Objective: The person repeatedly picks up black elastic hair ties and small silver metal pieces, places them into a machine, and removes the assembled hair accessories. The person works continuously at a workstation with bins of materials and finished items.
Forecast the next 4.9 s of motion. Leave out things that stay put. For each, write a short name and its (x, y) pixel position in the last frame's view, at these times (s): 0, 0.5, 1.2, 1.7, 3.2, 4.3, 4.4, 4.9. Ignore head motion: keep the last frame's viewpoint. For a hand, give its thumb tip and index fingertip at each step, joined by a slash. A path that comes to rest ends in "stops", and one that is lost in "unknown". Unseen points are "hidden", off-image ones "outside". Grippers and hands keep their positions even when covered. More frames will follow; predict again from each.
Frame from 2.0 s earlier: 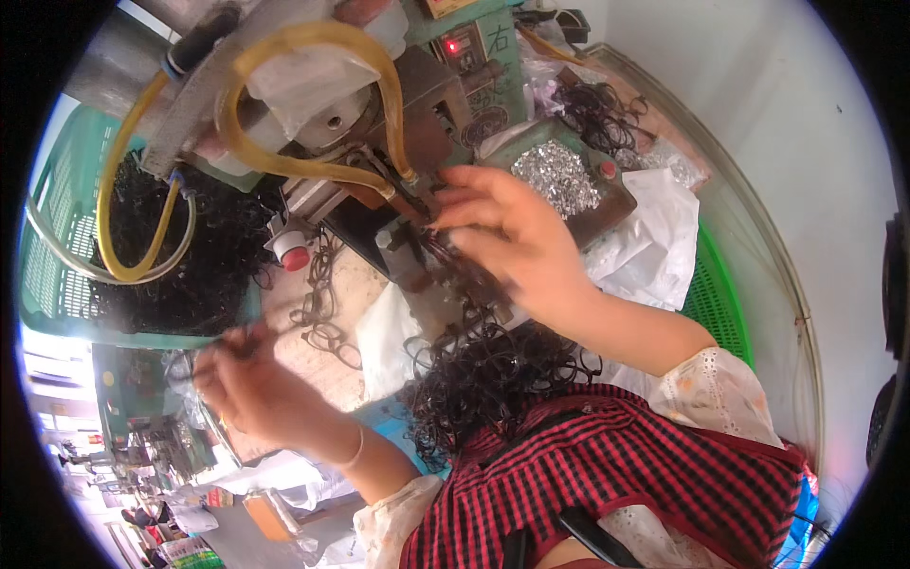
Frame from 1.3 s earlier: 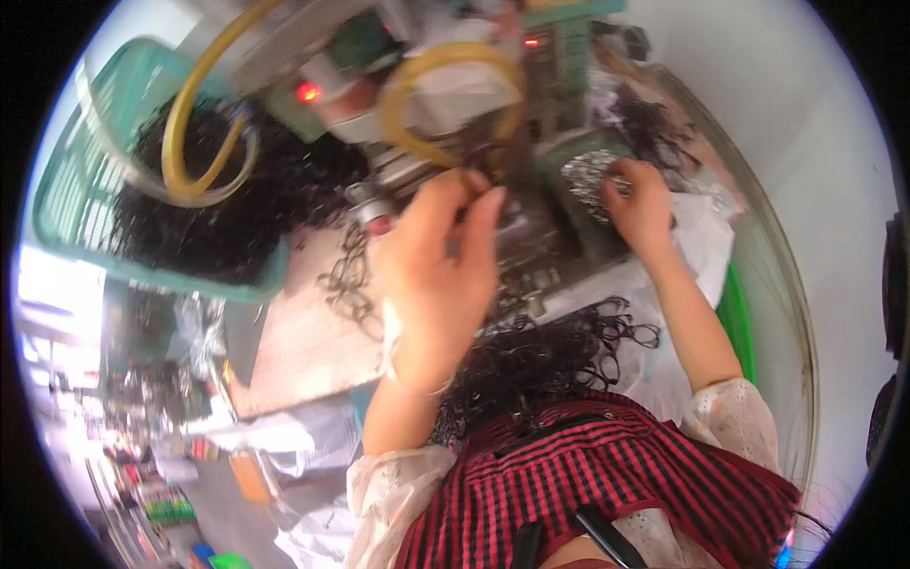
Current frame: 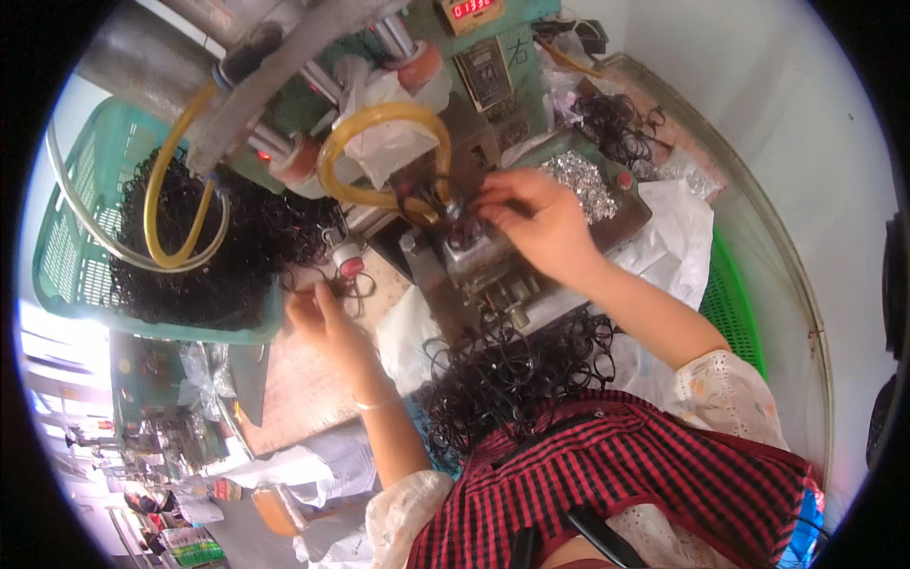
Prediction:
dark eyeglass frame: (330, 286) (318, 315) (302, 243) (382, 290) (452, 211) (452, 211) (452, 211) hidden
dark eyeglass frame: hidden hidden hidden hidden hidden (284, 373) (300, 360) (439, 202)
left hand: (319, 284)/(313, 287) (265, 324)/(259, 324) (278, 255)/(260, 255) (380, 293)/(362, 302) (358, 279)/(342, 286) (254, 368)/(240, 358) (278, 352)/(261, 345) (444, 226)/(423, 222)
right hand: (491, 210)/(484, 186) (463, 234)/(462, 189) (460, 236)/(462, 184) (545, 244)/(539, 206) (606, 196)/(603, 185) (501, 237)/(495, 197) (521, 223)/(515, 190) (573, 183)/(576, 175)

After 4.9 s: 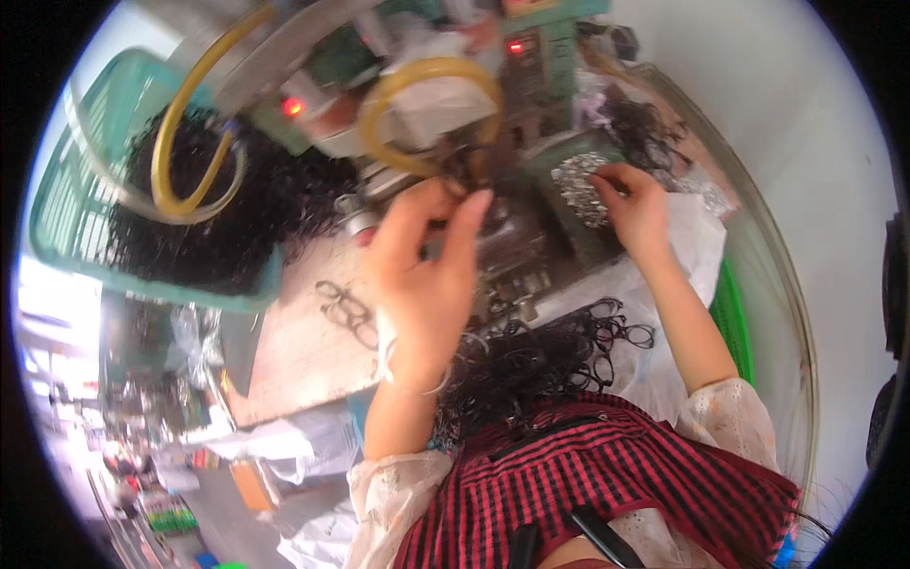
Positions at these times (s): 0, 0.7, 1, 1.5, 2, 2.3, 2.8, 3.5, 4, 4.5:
dark eyeglass frame: hidden hidden hidden (343, 274) (340, 309) (466, 199) (479, 191) (479, 191) (479, 191) hidden
dark eyeglass frame: hidden hidden hidden hidden hidden hidden hidden (299, 293) (377, 268) (370, 321)
left hand: (476, 202)/(455, 195) (373, 249)/(371, 240) (324, 246)/(323, 236) (311, 252)/(321, 261) (319, 314)/(301, 292) (462, 222)/(456, 209) (372, 319)/(361, 307) (306, 297)/(303, 290) (373, 274)/(349, 271) (332, 351)/(294, 330)
right hand: (598, 181)/(603, 175) (624, 200)/(625, 191) (657, 238)/(652, 226) (505, 211)/(505, 170) (558, 213)/(553, 179) (593, 188)/(596, 178) (618, 182)/(616, 173) (662, 223)/(659, 212) (509, 209)/(509, 169) (489, 219)/(494, 168)

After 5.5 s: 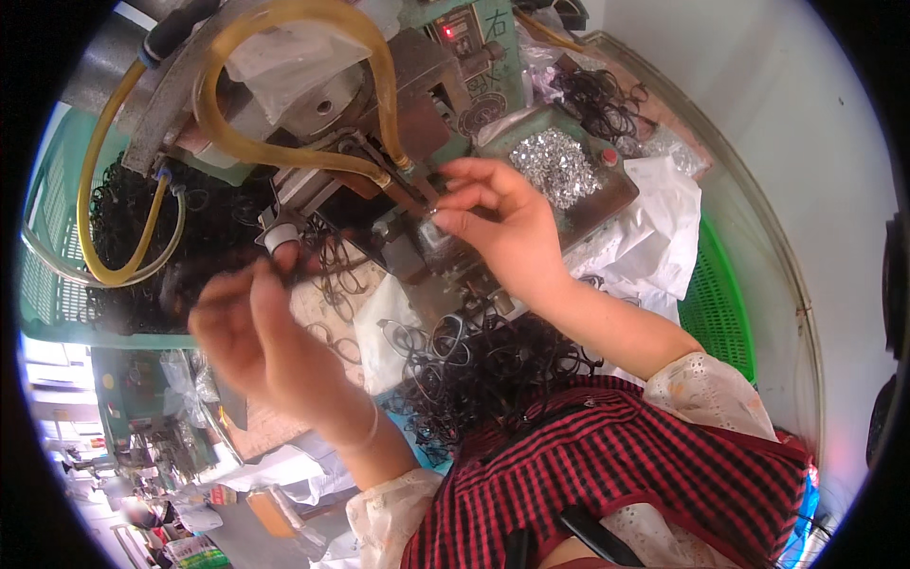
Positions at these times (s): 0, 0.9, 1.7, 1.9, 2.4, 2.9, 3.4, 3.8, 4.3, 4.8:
dark eyeglass frame: (256, 270) (411, 191) (409, 189) (409, 189) (409, 189) hidden hidden hidden hidden hidden
dark eyeglass frame: (334, 343) (334, 343) (334, 343) (334, 343) (300, 337) (258, 268) (379, 240) (400, 188) (432, 177) (432, 177)
left hand: (248, 286)/(230, 281) (410, 212)/(393, 206) (233, 462)/(216, 442) (302, 359)/(302, 339) (299, 333)/(297, 334) (245, 283)/(241, 275) (382, 249)/(364, 247) (407, 207)/(388, 200) (217, 345)/(218, 342) (300, 293)/(300, 292)
right hand: (441, 218)/(446, 173) (557, 166)/(559, 161) (537, 147)/(539, 138) (545, 151)/(540, 141) (571, 179)/(566, 169) (444, 212)/(435, 170) (505, 189)/(490, 139) (523, 178)/(524, 166) (497, 183)/(493, 172) (593, 171)/(591, 159)

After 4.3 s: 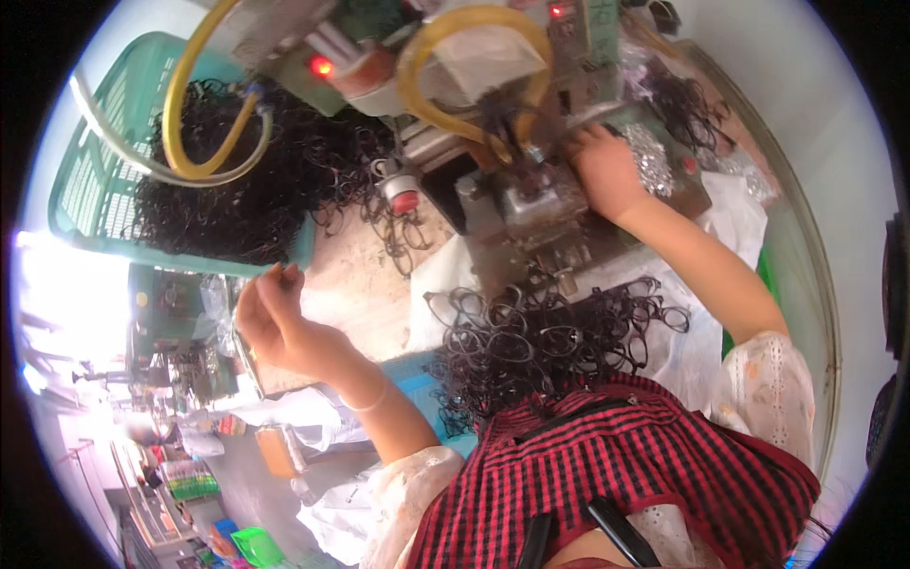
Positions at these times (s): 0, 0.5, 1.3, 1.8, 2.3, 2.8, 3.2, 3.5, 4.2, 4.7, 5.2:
dark eyeglass frame: hidden (383, 256) (393, 245) (372, 272) (514, 152) (514, 156) (514, 156) (514, 156) hidden hidden hidden
dark eyeglass frame: hidden hidden hidden hidden hidden hidden hidden (382, 262) (320, 219) (482, 170) (529, 148)
left hand: (271, 276)/(271, 274) (358, 242)/(358, 241) (387, 251)/(386, 237) (389, 273)/(364, 253) (507, 182)/(496, 166) (303, 283)/(291, 279) (377, 231)/(388, 218) (381, 257)/(386, 239) (326, 220)/(317, 212) (482, 186)/(474, 183) (494, 215)/(476, 202)
right hand: (575, 167)/(572, 155) (669, 174)/(669, 162) (530, 181)/(528, 132) (663, 200)/(670, 182) (643, 164)/(649, 151) (644, 149)/(642, 139) (635, 161)/(630, 150) (692, 210)/(689, 197) (533, 182)/(531, 134) (632, 161)/(635, 149) (652, 146)/(650, 136)

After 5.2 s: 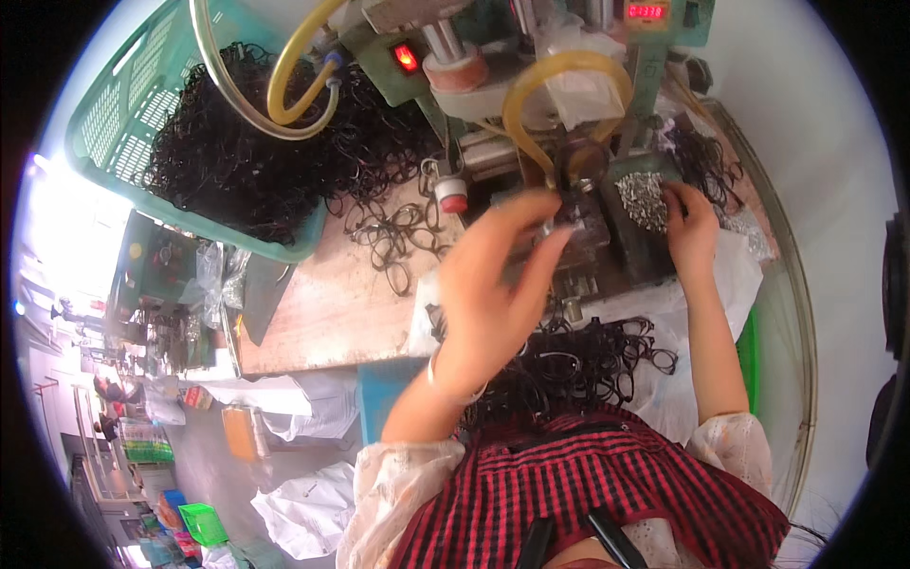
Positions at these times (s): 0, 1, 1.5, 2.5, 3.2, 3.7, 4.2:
dark eyeglass frame: hidden (363, 225) (375, 229) (579, 179) (560, 186) stops
dark eyeglass frame: hidden hidden hidden hidden (400, 250) (415, 238) (375, 205)
left hand: (536, 232)/(523, 217) (359, 230)/(360, 226) (367, 226)/(357, 218) (552, 213)/(541, 208) (411, 256)/(411, 247) (398, 234)/(392, 230) (363, 217)/(353, 208)
right hand: (671, 197)/(671, 187) (641, 222)/(638, 211) (566, 209)/(571, 170) (662, 197)/(664, 191) (697, 237)/(695, 226) (583, 198)/(585, 171) (570, 223)/(574, 169)

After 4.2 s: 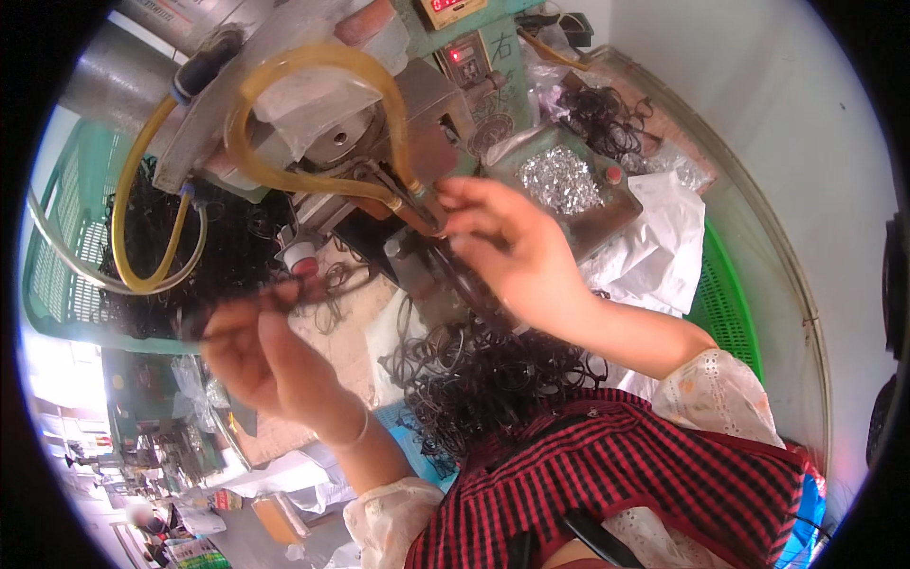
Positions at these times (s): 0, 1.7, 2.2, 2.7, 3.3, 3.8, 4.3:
dark eyeglass frame: (277, 296) (430, 215) (430, 215) (430, 215) hidden hidden hidden
dark eyeglass frame: hidden (343, 306) (317, 304) (321, 534) (428, 202) (434, 207) (434, 207)
left hand: (261, 319)/(251, 314) (350, 290)/(352, 284) (305, 312)/(305, 303) (303, 469)/(280, 452) (428, 231)/(412, 220) (258, 315)/(254, 308) (316, 280)/(313, 279)
right hand: (461, 244)/(447, 189) (614, 215)/(610, 204) (469, 224)/(463, 187) (543, 207)/(532, 181) (571, 163)/(569, 156) (577, 178)/(574, 173) (621, 213)/(615, 201)

